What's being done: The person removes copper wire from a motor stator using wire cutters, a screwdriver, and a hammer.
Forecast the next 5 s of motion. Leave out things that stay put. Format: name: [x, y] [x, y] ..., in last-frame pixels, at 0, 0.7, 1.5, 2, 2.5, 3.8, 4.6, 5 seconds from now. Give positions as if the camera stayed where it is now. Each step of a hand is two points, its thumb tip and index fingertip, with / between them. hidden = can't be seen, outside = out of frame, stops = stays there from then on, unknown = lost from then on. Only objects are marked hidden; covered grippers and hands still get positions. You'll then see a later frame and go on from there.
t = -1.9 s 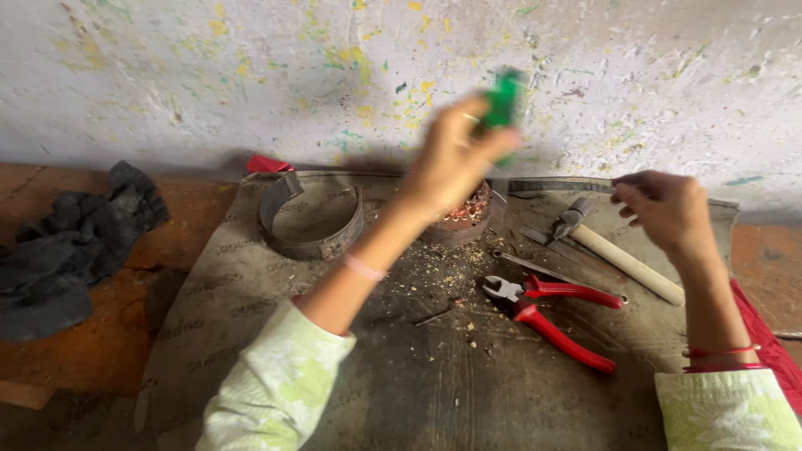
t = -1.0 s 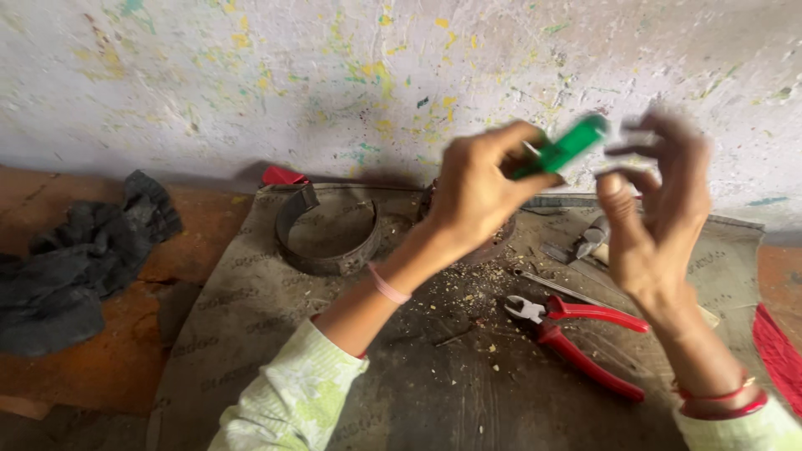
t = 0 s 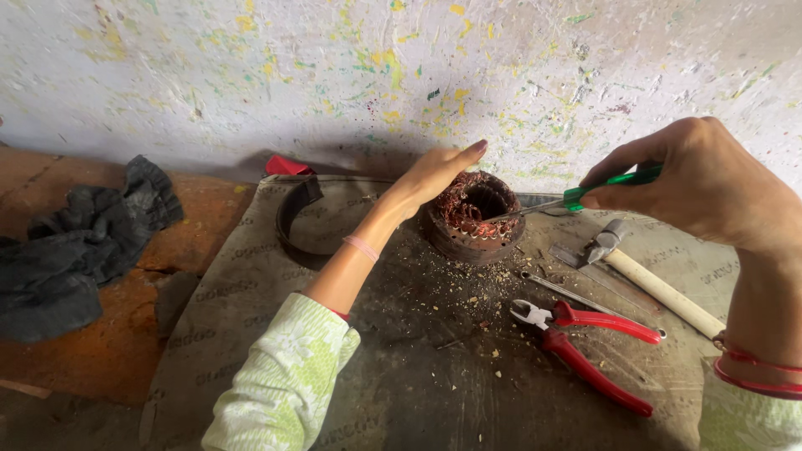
green-handled screwdriver: [574, 199] [573, 205] [565, 298] [574, 306] [533, 322] [565, 293] [545, 323] [548, 327]
motor stator with copper windings: [475, 217] [472, 217] [489, 227] [489, 227] [486, 221] [486, 219] [494, 224] [495, 223]
left hand: [484, 151]/[458, 170] [464, 142]/[469, 169] [495, 183]/[501, 180] [494, 183]/[500, 176] [482, 174]/[489, 172] [481, 175]/[483, 169] [498, 180]/[497, 172] [496, 181]/[496, 171]
right hand: [591, 196]/[593, 188] [588, 220]/[581, 201] [582, 322]/[565, 281] [582, 329]/[575, 286] [557, 370]/[521, 315] [566, 337]/[549, 281] [563, 370]/[536, 298] [553, 345]/[548, 309]

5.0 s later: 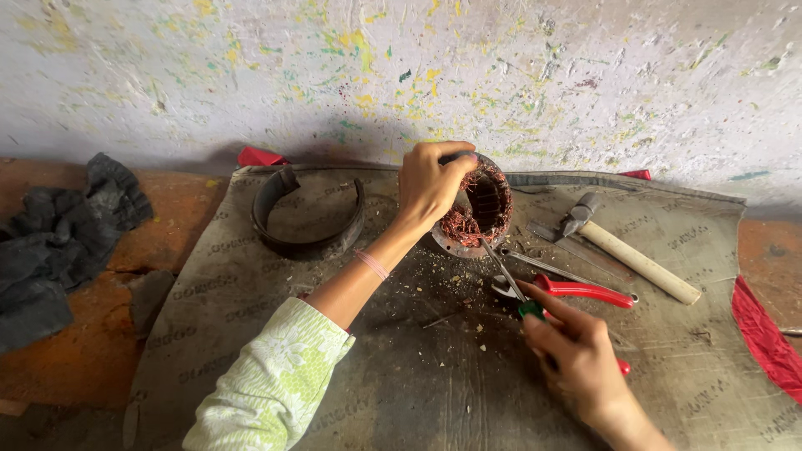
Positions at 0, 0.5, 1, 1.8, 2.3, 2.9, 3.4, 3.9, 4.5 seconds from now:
green-handled screwdriver: [526, 304] [524, 293] [537, 281] [520, 229] [587, 292] [560, 327] [546, 328] [541, 324] [523, 331]
left hand: [470, 162]/[469, 153] [478, 153]/[468, 165] [482, 166]/[479, 164] [481, 157]/[487, 163] [488, 170]/[489, 171] stops
right hand: [532, 322]/[525, 287] [524, 328]/[522, 274] [576, 267]/[583, 273] [545, 164]/[547, 181] [593, 312]/[606, 278] [573, 340]/[572, 312] [546, 349]/[552, 315] [545, 345]/[552, 310] [519, 348]/[526, 311]

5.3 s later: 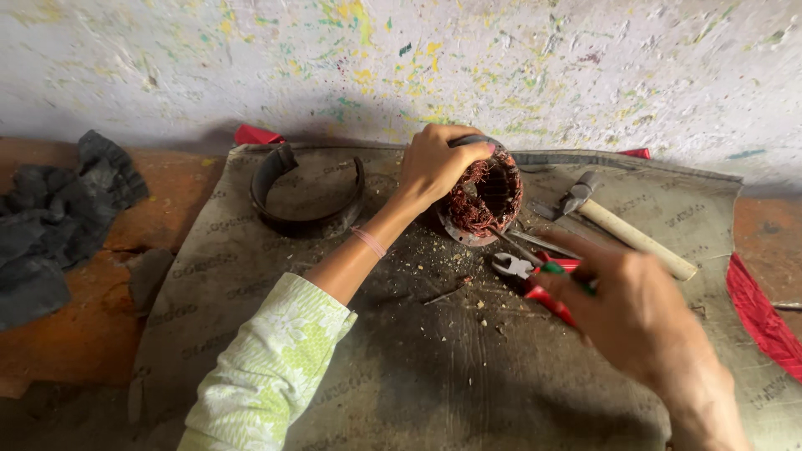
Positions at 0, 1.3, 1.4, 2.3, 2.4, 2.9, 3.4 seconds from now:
green-handled screwdriver: [548, 268] [536, 240] [501, 263] [497, 193] [483, 209] [490, 225] [508, 251]
motor stator with copper windings: [479, 193] [473, 197] [474, 197] [461, 192] [458, 189] [463, 185] [483, 196]
left hand: [487, 150]/[484, 154] [486, 169]/[483, 143] [486, 168]/[481, 147] [469, 146]/[466, 147] [459, 127]/[465, 140] [458, 117]/[466, 135] [503, 128]/[466, 166]
right hand: [554, 279]/[550, 237] [638, 204]/[609, 195] [544, 294]/[522, 290] [549, 99]/[522, 129] [513, 157]/[497, 174] [493, 273]/[500, 236] [518, 287]/[532, 276]

